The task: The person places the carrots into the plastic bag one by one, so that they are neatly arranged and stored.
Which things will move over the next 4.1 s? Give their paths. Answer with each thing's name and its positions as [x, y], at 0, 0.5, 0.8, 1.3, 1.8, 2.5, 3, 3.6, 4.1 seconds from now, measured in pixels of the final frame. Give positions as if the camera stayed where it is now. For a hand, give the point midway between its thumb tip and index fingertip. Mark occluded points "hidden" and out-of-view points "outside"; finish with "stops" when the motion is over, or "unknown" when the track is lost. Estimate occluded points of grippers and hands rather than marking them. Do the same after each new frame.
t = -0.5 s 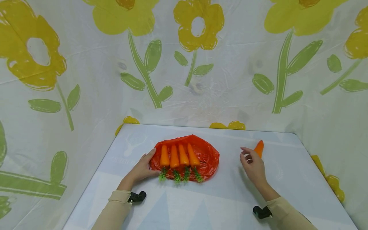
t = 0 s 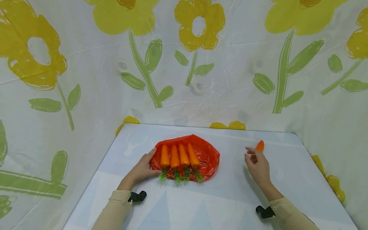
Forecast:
orange toy carrot with green leaves: [260, 148] [260, 148] [260, 148] [258, 152] [257, 153] stops
right hand: [246, 152] [251, 152] [252, 152] [254, 154] [254, 154] [254, 154] stops

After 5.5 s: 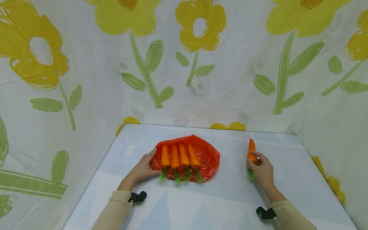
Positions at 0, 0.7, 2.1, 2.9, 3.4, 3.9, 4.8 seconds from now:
orange toy carrot with green leaves: [252, 154] [249, 154] [241, 155] [236, 156] [233, 156] [230, 157] [225, 157]
right hand: [249, 156] [246, 156] [239, 158] [234, 160] [231, 160] [228, 162] [223, 162]

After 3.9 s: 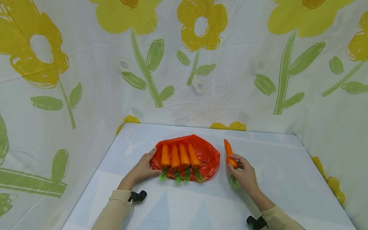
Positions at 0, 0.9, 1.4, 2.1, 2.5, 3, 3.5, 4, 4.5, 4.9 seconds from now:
orange toy carrot with green leaves: [231, 157] [225, 157] [222, 157] [215, 156] [212, 158] [208, 159] [205, 158] [202, 158] stops
right hand: [228, 162] [223, 162] [219, 161] [214, 163] [210, 164] [206, 165] [203, 165] [200, 163] stops

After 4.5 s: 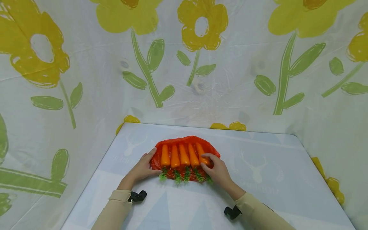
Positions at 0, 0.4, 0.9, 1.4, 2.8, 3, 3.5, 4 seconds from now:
right hand: [200, 161] [199, 161] [199, 162] [199, 162] [202, 163] [203, 162] [208, 163] [213, 163]

